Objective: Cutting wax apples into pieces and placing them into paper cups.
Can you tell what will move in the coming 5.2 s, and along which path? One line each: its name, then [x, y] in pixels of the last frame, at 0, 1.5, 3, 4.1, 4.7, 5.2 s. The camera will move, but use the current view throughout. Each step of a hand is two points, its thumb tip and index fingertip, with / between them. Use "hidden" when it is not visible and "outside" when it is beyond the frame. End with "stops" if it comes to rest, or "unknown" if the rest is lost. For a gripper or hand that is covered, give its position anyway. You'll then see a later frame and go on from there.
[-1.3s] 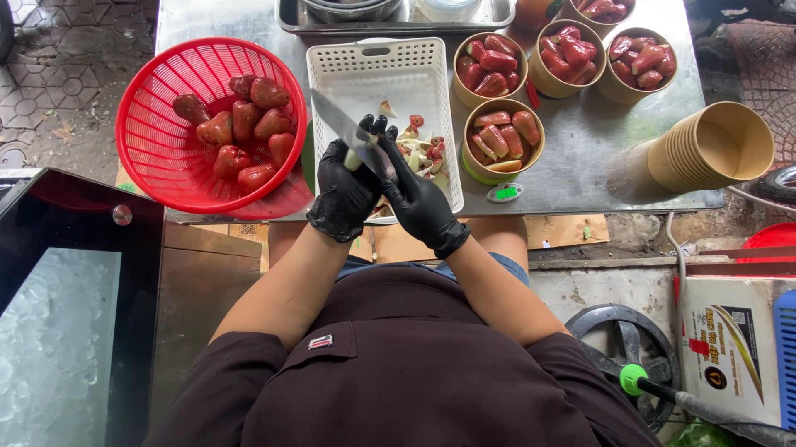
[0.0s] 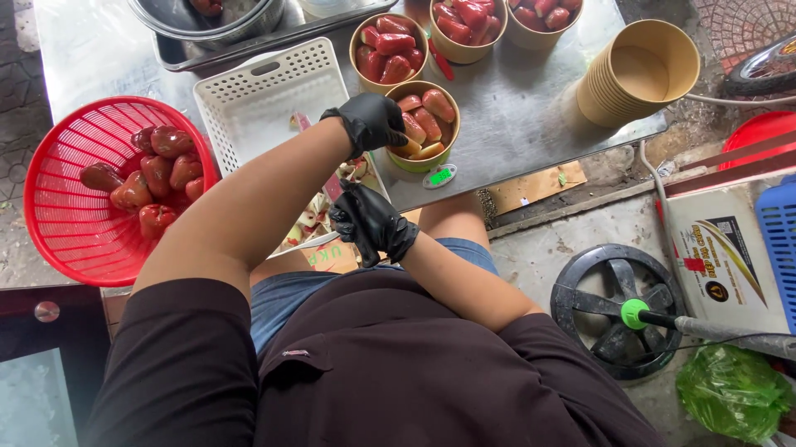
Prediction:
kitchen knife with black handle: [331, 184] [382, 125] [331, 135] [249, 164] [314, 113] [273, 160]
wax apple wedge: [405, 145] hidden [364, 141] stops
red wax apple: [101, 178] [101, 178] [103, 168] [194, 177] [239, 181] [216, 180]
left hand: [400, 144]/[395, 131] [330, 152]/[332, 137] [105, 162]/[92, 171] [229, 177]/[221, 149] [240, 181]/[245, 159] [210, 172]/[222, 153]
right hand: [342, 178]/[350, 211] [403, 127]/[384, 161] [354, 166]/[346, 141] [288, 219]/[287, 154] [336, 153]/[319, 147] [316, 204]/[293, 179]

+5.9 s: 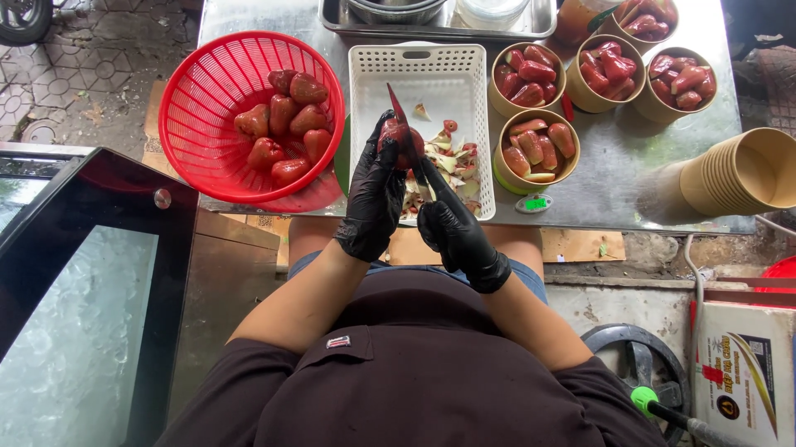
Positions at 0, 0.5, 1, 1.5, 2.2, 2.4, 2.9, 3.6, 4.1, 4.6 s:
kitchen knife with black handle: [408, 139] [398, 119] [393, 118] [398, 105] [365, 137] [370, 133] [383, 131] [404, 132] [401, 133] [447, 124]
red wax apple: [399, 142] [410, 148] [348, 140] [331, 148] [312, 161] [306, 163] [334, 111] [398, 114] [408, 127] [394, 155]
left hand: [389, 138]/[402, 126] [395, 139]/[416, 144] [312, 135]/[348, 120] [295, 128]/[324, 116] [265, 157]/[291, 131] [259, 163]/[281, 137] [285, 103]/[311, 74] [360, 96]/[392, 83] [376, 108]/[407, 99] [378, 123]/[399, 114]
right hand: [435, 202]/[423, 162] [418, 170]/[417, 138] [418, 124]/[405, 148] [417, 116]/[403, 140] [395, 165]/[365, 176] [394, 162]/[359, 157] [422, 175]/[388, 156] [429, 197]/[425, 152] [418, 175]/[430, 128] [472, 146]/[452, 181]

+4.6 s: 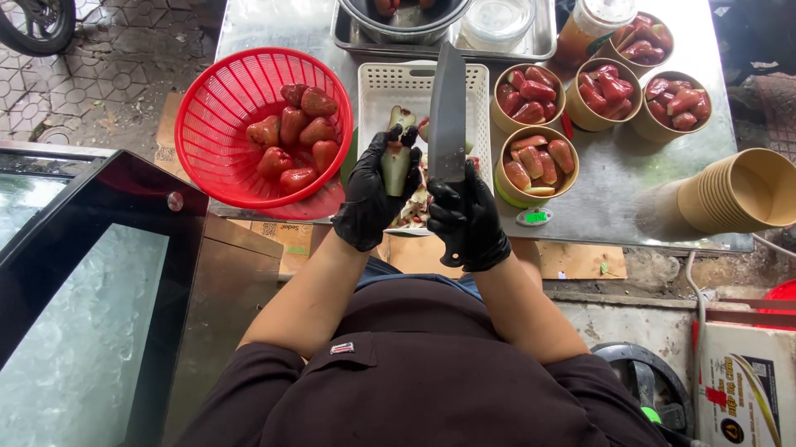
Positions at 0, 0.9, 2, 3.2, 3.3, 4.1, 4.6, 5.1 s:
kitchen knife with black handle: [448, 139] [390, 159] [443, 131] [434, 140] [437, 139] [397, 169] [398, 146] [452, 130]
red wax apple: [396, 168] [395, 149] [402, 163] [523, 174] [525, 173] [546, 182] stops
wax apple wedge: [424, 129] hidden hidden hidden hidden [403, 136] [404, 163] [392, 170]
left hand: [380, 137]/[401, 128] [387, 144]/[401, 136] [395, 143]/[415, 147] [524, 190]/[529, 174] [535, 185]/[535, 169] [384, 121]/[408, 108] [392, 136]/[409, 128] [382, 150]/[398, 133]
right hand: [472, 161]/[452, 194] [415, 204]/[426, 157] [450, 152]/[432, 156] [445, 183]/[434, 189] [445, 185]/[433, 192] [421, 208]/[430, 165] [418, 184]/[428, 143] [459, 153]/[444, 166]

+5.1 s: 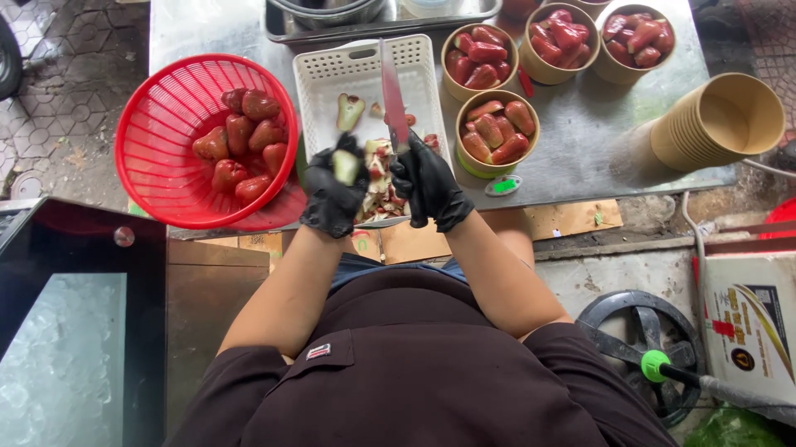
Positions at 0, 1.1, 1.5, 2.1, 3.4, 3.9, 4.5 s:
kitchen knife with black handle: [396, 114] [399, 119] [400, 117] hidden [356, 124] [352, 99] [394, 125]
wax apple half: [350, 112] [350, 112] [350, 112] [343, 110] [343, 100] [340, 127] [347, 151]
wax apple wedge: [346, 166] [495, 112] [506, 105] [497, 117] stops
left hand: [331, 148]/[344, 127] [505, 108]/[507, 99] [514, 104]/[516, 96] [334, 113]/[330, 93] [301, 71]/[343, 62] [311, 97]/[360, 84] [340, 140]/[355, 110]
right hand: [407, 136]/[396, 152] [416, 160]/[404, 171] [419, 157]/[406, 173] [449, 131]/[424, 147] [379, 178]/[371, 142] [381, 151]/[375, 120] [419, 136]/[410, 170]

